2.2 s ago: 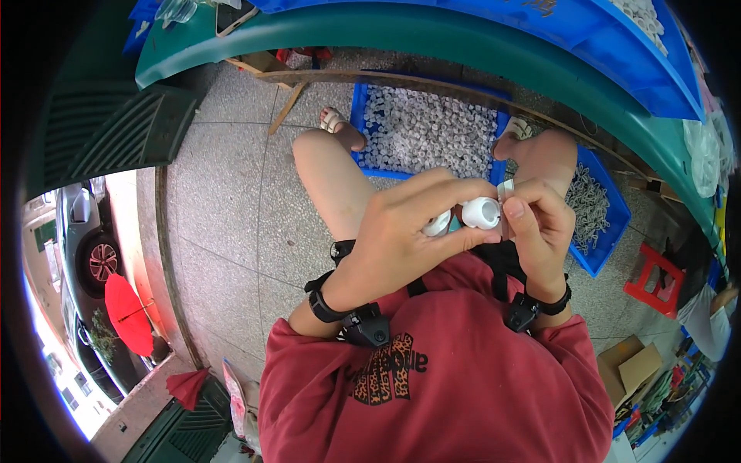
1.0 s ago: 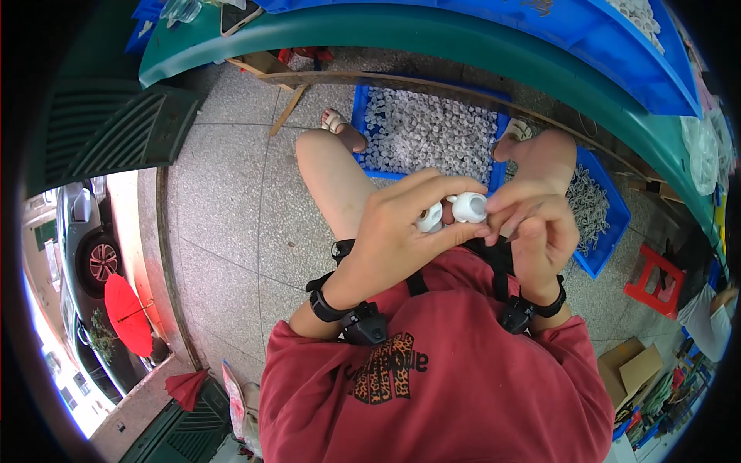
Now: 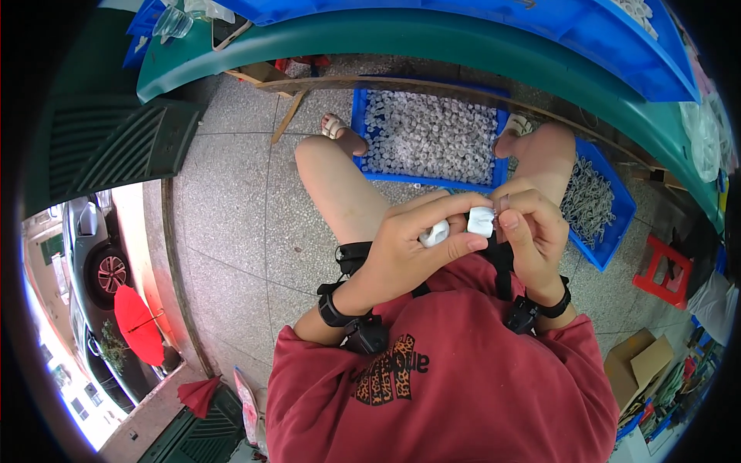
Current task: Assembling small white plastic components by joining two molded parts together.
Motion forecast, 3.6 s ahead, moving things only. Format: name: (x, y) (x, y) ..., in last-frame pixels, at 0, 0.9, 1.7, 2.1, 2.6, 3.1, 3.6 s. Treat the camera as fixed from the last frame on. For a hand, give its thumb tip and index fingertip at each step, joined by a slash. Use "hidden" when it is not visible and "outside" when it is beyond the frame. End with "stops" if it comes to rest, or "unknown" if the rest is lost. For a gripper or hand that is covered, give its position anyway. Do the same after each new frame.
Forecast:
small metal blade: (501, 213) (523, 194) (505, 183) (506, 191) (508, 188) (489, 197) (488, 199)
white plastic part: (480, 221) (468, 174) hidden hidden hidden hidden hidden
handful of white plastic parts: (434, 234) (427, 195) (451, 180) (448, 180) (445, 188) (432, 181) (432, 184)
left hand: (483, 243)/(483, 203) (468, 197)/(467, 159) (466, 182)/(470, 155) (463, 169)/(472, 158) (469, 186)/(477, 173) (445, 175)/(465, 163) (449, 185)/(464, 168)
right hand: (501, 216)/(494, 213) (523, 193)/(513, 195) (512, 177)/(493, 181) (514, 186)/(500, 200) (515, 185)/(504, 196) (490, 203)/(486, 205) (490, 202)/(488, 206)

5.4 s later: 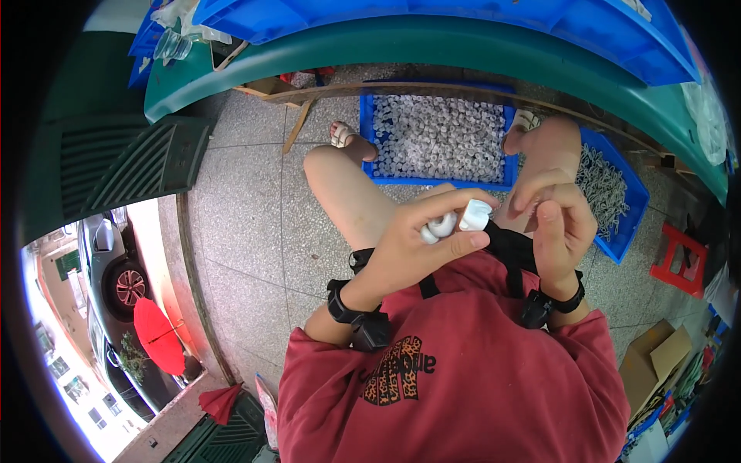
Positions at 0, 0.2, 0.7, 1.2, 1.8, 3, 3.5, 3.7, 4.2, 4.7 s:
small metal blade: (534, 216) (501, 217) (498, 218) (496, 227) (494, 240) (474, 201) (501, 189) (502, 192) (503, 207) (501, 215)
white plastic part: hidden hidden hidden hidden hidden (463, 175) (480, 202) (480, 203) (479, 217) (484, 220)
handful of white plastic parts: (438, 227) (437, 230) (440, 232) (435, 235) (432, 233) (460, 202) (433, 198) (430, 204) (427, 221) (430, 225)
left hand: (485, 235)/(489, 211) (488, 243)/(489, 203) (493, 246)/(493, 205) (483, 248)/(484, 207) (484, 246)/(484, 204) (447, 166)/(475, 152) (465, 190)/(467, 179) (472, 207)/(474, 188) (472, 238)/(482, 195) (476, 241)/(488, 198)
right hand: (533, 212)/(524, 207) (503, 219)/(499, 212) (498, 220)/(495, 213) (497, 229)/(493, 220) (491, 241)/(498, 229) (481, 202)/(475, 204) (512, 187)/(496, 200) (514, 187)/(495, 200) (510, 215)/(502, 217) (503, 218)/(499, 215)

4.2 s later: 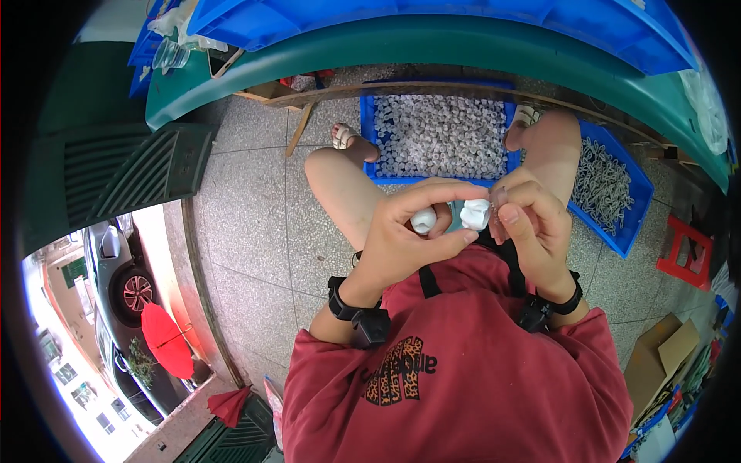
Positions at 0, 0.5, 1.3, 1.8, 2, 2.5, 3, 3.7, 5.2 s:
small metal blade: (498, 204) (497, 211) (488, 215) (527, 233) (521, 236) (497, 220) stops
handful of white plastic parts: (423, 220) (425, 224) (420, 226) (424, 226) (428, 228) (426, 234) (422, 232) (418, 233) (407, 235)
left hand: (469, 235)/(477, 192) (472, 238)/(483, 194) (464, 233)/(474, 194) (471, 232)/(475, 185) (479, 235)/(483, 191) (478, 246)/(480, 201) (477, 244)/(479, 200) (464, 239)/(465, 210) (468, 248)/(467, 207)
right hand: (505, 211)/(498, 214) (499, 215)/(494, 211) (494, 218)/(490, 213) (514, 236)/(510, 227) (504, 243)/(509, 231) (494, 224)/(498, 216) (493, 225)/(494, 217) (493, 226)/(495, 218) (487, 229)/(496, 219)

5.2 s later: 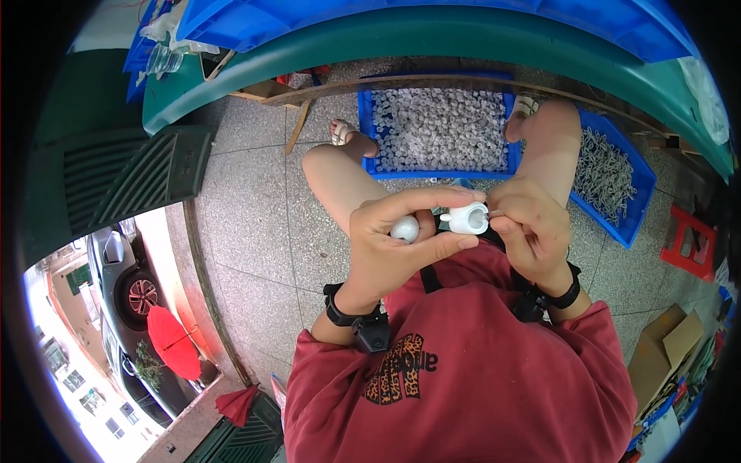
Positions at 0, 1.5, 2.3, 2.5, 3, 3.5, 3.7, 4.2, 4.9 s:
small metal blade: (493, 214) (561, 158) (612, 171) (601, 161) (564, 156) (549, 155) (548, 151) (542, 137) (516, 165)
handful of white plastic parts: hidden hidden hidden hidden outside outside outside (440, 130) (439, 205)
left hand: (467, 240)/(465, 199) outside outside outside outside outside outside (488, 147)/(490, 132) (453, 186)/(468, 170)
right hand: (485, 221)/(495, 211) (560, 163)/(552, 166) (614, 176)/(606, 182) (604, 166)/(595, 173) (565, 165)/(557, 172) (551, 164)/(542, 172) (549, 160)/(541, 168) (551, 151)/(533, 154) (518, 168)/(504, 174)

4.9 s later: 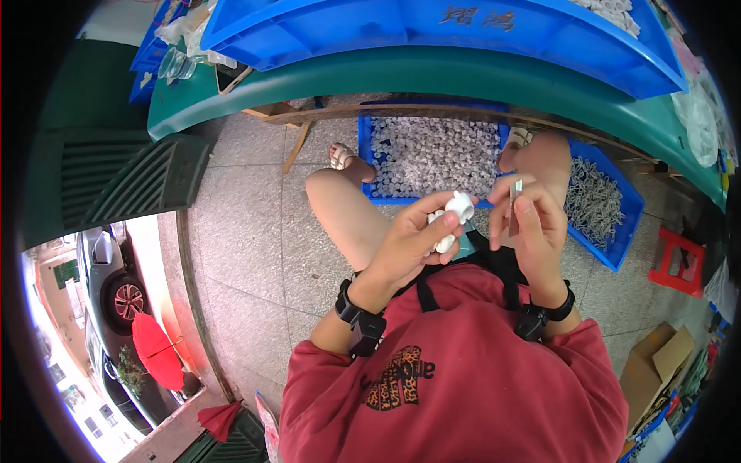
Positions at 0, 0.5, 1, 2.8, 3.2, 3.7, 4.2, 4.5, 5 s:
small metal blade: (515, 201) (478, 229) (479, 233) hidden (482, 236) (481, 238) (478, 236) (506, 208) (485, 194)
handful of white plastic parts: (443, 235) (447, 257) (447, 263) (432, 246) (430, 253) (428, 255) (423, 249) (423, 164) (439, 194)
white plastic part: (460, 207) (457, 225) (458, 228) (462, 237) (463, 247) (463, 248) (460, 240) hidden hidden
left hand: (458, 218)/(470, 204) (449, 238)/(472, 212) (453, 244)/(471, 208) (470, 255)/(469, 227) (477, 273)/(462, 234) (478, 271)/(462, 235) (468, 258)/(458, 222) (440, 153)/(431, 134) (448, 162)/(468, 154)
right hand: (517, 204)/(504, 209) (478, 236)/(477, 233) (478, 238)/(481, 233) (486, 249)/(494, 242) (480, 244)/(484, 240) (479, 243)/(483, 240) (482, 240)/(481, 239) (506, 217)/(498, 221) (492, 201)/(484, 207)

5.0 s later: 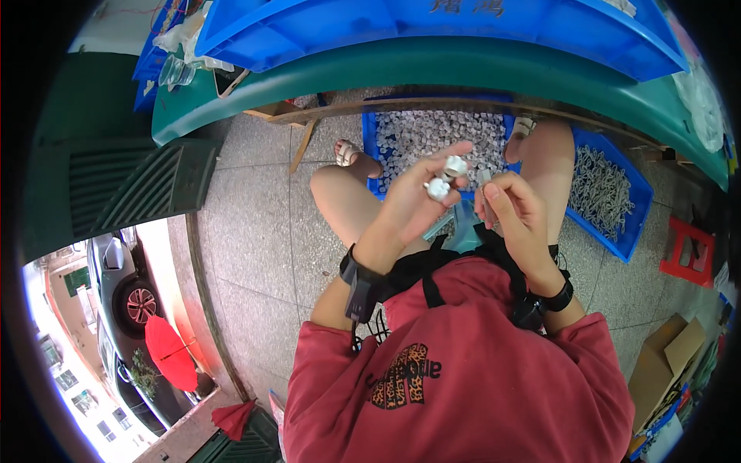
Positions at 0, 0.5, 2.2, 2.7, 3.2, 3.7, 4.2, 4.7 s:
small metal blade: (484, 185) (510, 225) (515, 244) (508, 235) (502, 228) (522, 199) (499, 200) (504, 226)
handful of white plastic parts: (439, 188) (436, 235) (459, 232) (428, 237) (426, 241) (412, 161) (433, 224) (428, 246)
white plastic part: (456, 167) (473, 236) (481, 217) (476, 229) (475, 233) (447, 154) hidden hidden
white plastic part: hidden hidden hidden hidden hidden hidden (469, 199) (481, 232)
left hand: (445, 154)/(466, 146) (488, 256)/(483, 210) (468, 212)/(488, 189) (473, 248)/(474, 204) (474, 254)/(475, 210) (439, 168)/(425, 132) (477, 217)/(480, 180) (480, 250)/(479, 210)
right hand: (492, 192)/(483, 199) (513, 228)/(502, 227) (500, 247)/(506, 235) (512, 236)/(510, 232) (500, 233)/(499, 230) (518, 209)/(511, 208) (501, 210)/(491, 215) (506, 231)/(498, 227)

